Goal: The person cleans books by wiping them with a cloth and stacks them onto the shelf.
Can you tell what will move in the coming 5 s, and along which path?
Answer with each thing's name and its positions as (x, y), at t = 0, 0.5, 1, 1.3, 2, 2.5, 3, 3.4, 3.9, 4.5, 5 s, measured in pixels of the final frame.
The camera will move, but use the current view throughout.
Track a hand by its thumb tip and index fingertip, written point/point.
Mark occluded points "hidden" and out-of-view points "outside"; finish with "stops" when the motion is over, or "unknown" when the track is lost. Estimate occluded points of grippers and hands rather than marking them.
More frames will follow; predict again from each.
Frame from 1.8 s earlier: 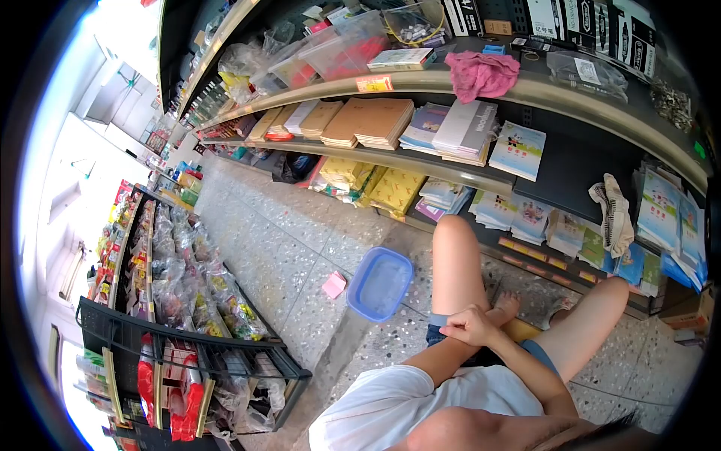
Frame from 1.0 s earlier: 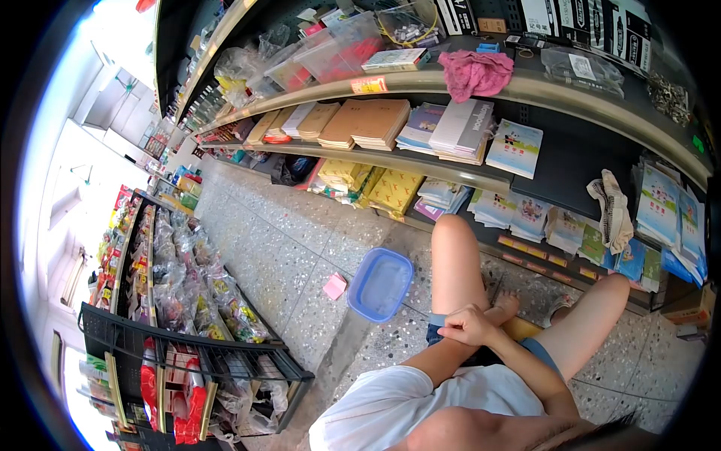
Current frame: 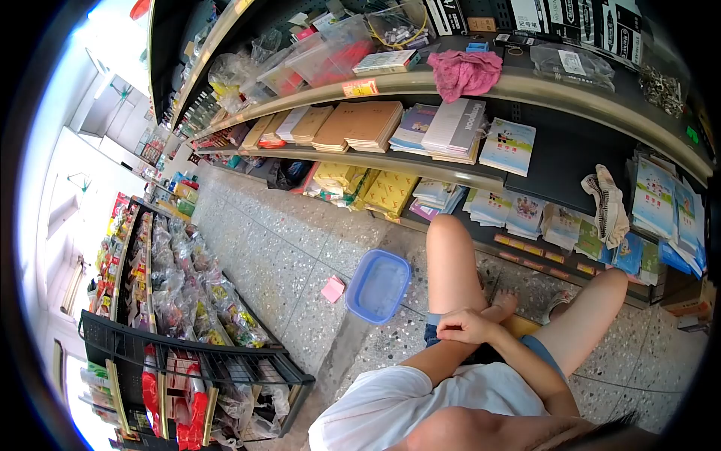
blue exercise book with cartoon cover: (655, 197) (655, 197) (655, 197) (655, 197) (655, 197) (655, 197) (656, 203) (634, 181) (578, 181) stops
cream cloth with black patterned border: (607, 205) (607, 205) (607, 205) (607, 205) (608, 205) (591, 195) (591, 192) (601, 227) (610, 188) (585, 241) (583, 236)
left hand: (508, 307)/(512, 296) (509, 305)/(513, 296) (513, 303)/(514, 298) (515, 305)/(513, 297) (578, 287)/(566, 290) (635, 195)/(629, 192) (640, 199)/(635, 192) (613, 175)/(611, 169) (560, 189)/(556, 184) (584, 234)/(580, 246) (574, 218)/(572, 227)
right hand: (438, 338)/(450, 335) (438, 335)/(451, 333) (440, 332)/(458, 330) (441, 330)/(453, 331) (622, 225)/(638, 215) (599, 202)/(606, 194) (602, 202)/(610, 192) (601, 209)/(605, 200) (615, 203)/(619, 180) (598, 225)/(607, 210) (595, 221)/(601, 210)

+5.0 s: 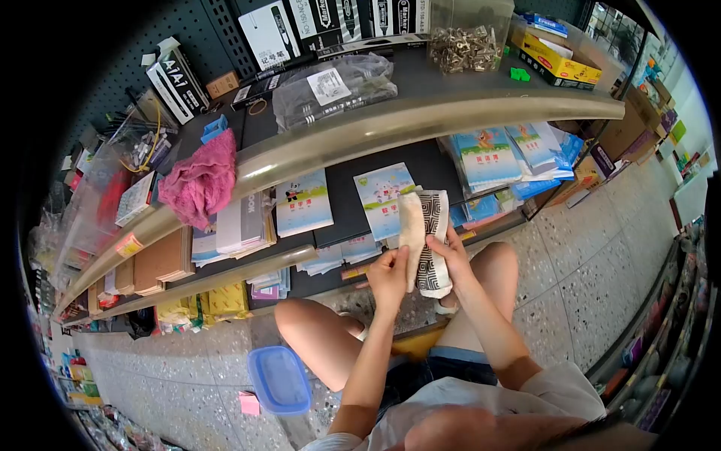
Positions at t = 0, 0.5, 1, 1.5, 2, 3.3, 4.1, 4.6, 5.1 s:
blue exercise book with cartoon cover: (384, 200) (384, 200) (384, 200) (384, 200) (384, 200) (384, 200) (389, 218) (391, 217) (391, 203)
cream cloth with black patterned border: (425, 241) (431, 251) (439, 259) (402, 261) (442, 258) (421, 184) (372, 190) (384, 193) (399, 167)
left hand: (404, 247)/(407, 254) (396, 259)/(391, 250) (405, 259)/(408, 255) (356, 266)/(353, 260) (434, 278)/(422, 262) (395, 257)/(385, 240) (378, 250)/(371, 227) stops
right hand: (429, 236)/(431, 217) (457, 250)/(446, 236) (464, 253)/(449, 243) (464, 251)/(463, 234) (462, 252)/(460, 235) (433, 210)/(424, 180) (364, 188)/(352, 183) (389, 201)/(370, 199) (384, 164)/(374, 154)

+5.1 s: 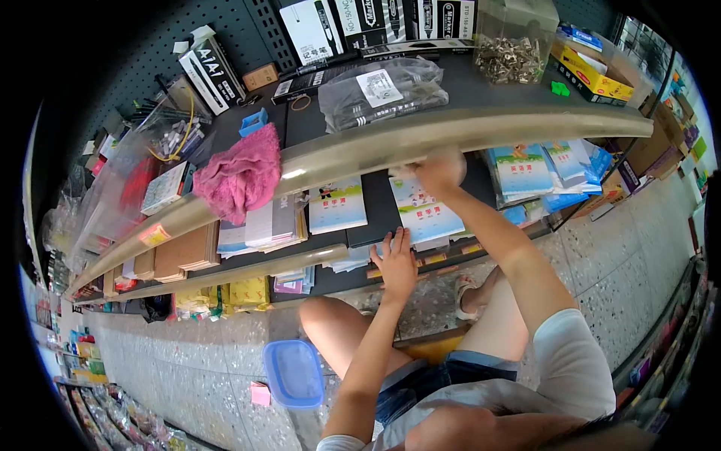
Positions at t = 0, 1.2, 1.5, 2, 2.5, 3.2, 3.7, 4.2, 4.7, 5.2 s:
blue exercise book with cartoon cover: (426, 207) (425, 206) (433, 206) (431, 200) (428, 197) (432, 196) (423, 185) (436, 196) (442, 196) (436, 186)
cream cloth with black patterned border: (434, 170) (431, 198) (457, 173) (443, 230) (479, 216) (490, 210) (444, 209) (475, 274) (501, 275) (490, 277)
left hand: (408, 255)/(405, 231) (409, 255)/(408, 231) (409, 255)/(409, 230) (410, 253)/(408, 233) (421, 243)/(415, 226) (418, 245)/(415, 218) (394, 211)/(396, 194) (460, 259)/(449, 242) (467, 235)/(458, 233) (438, 210)/(435, 214)
right hand: (420, 168)/(411, 157) (421, 206)/(415, 196) (449, 176)/(441, 163) (437, 240)/(428, 225) (484, 231)/(476, 207) (489, 219)/(484, 203) (427, 214)/(418, 208) (476, 275)/(474, 251) (507, 273)/(507, 257) (492, 276)/(496, 258)

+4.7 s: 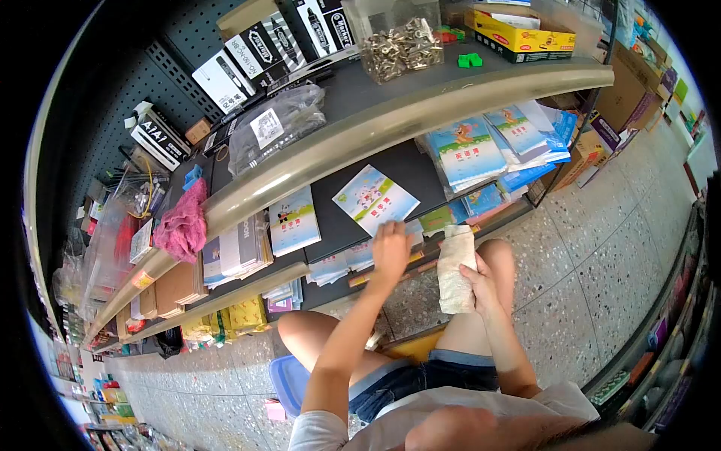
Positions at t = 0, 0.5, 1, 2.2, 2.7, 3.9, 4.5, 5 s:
blue exercise book with cartoon cover: (376, 202) (366, 194) (295, 253) (288, 263) (292, 273) (366, 210) (360, 217) (362, 208)
cream cloth with black patterned border: (456, 269) (447, 273) (414, 162) (389, 216) (402, 167) (367, 241) (382, 214) (349, 238)
left hand: (412, 235)/(403, 234) (371, 218)/(369, 221) (290, 301)/(287, 298) (285, 307)/(286, 304) (288, 313)/(289, 311) (360, 253)/(363, 247) (360, 248)/(366, 249) (354, 247)/(361, 249)
right hand: (460, 267)/(461, 250) (448, 271)/(452, 251) (387, 163)/(387, 146) (401, 225)/(381, 226) (375, 167)/(372, 157) (376, 252)/(357, 245) (378, 222)/(369, 215) (352, 245)/(339, 239)

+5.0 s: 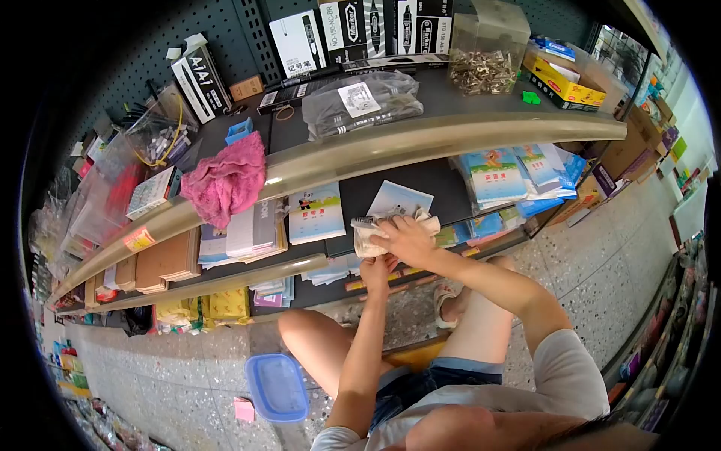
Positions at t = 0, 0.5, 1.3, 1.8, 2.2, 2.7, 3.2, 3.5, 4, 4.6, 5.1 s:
blue exercise book with cartoon cover: (397, 209) (392, 220) (395, 219) (399, 219) (412, 197) (338, 217) (318, 211) stops
cream cloth with black patterned border: (386, 235) (428, 179) (458, 253) (467, 278) (462, 280) (406, 275) (390, 240) (380, 237) (379, 228) stops
left hand: (380, 246)/(386, 249) (376, 246)/(385, 249) (368, 250)/(372, 249) (410, 261)/(404, 242) (383, 232)/(387, 213) (313, 244)/(315, 239) (296, 234)/(298, 234) (296, 233)/(295, 231) (298, 238)/(292, 232) (297, 235)/(291, 228) (304, 235)/(298, 231)
right hand: (389, 242)/(375, 235) (417, 181)/(416, 172) (467, 264)/(452, 251) (470, 280)/(471, 258) (463, 279)/(464, 256) (404, 272)/(404, 251) (398, 259)/(387, 240) (381, 243)/(370, 231) (384, 239)/(369, 226) (372, 232)/(369, 227) (370, 227)/(368, 223)

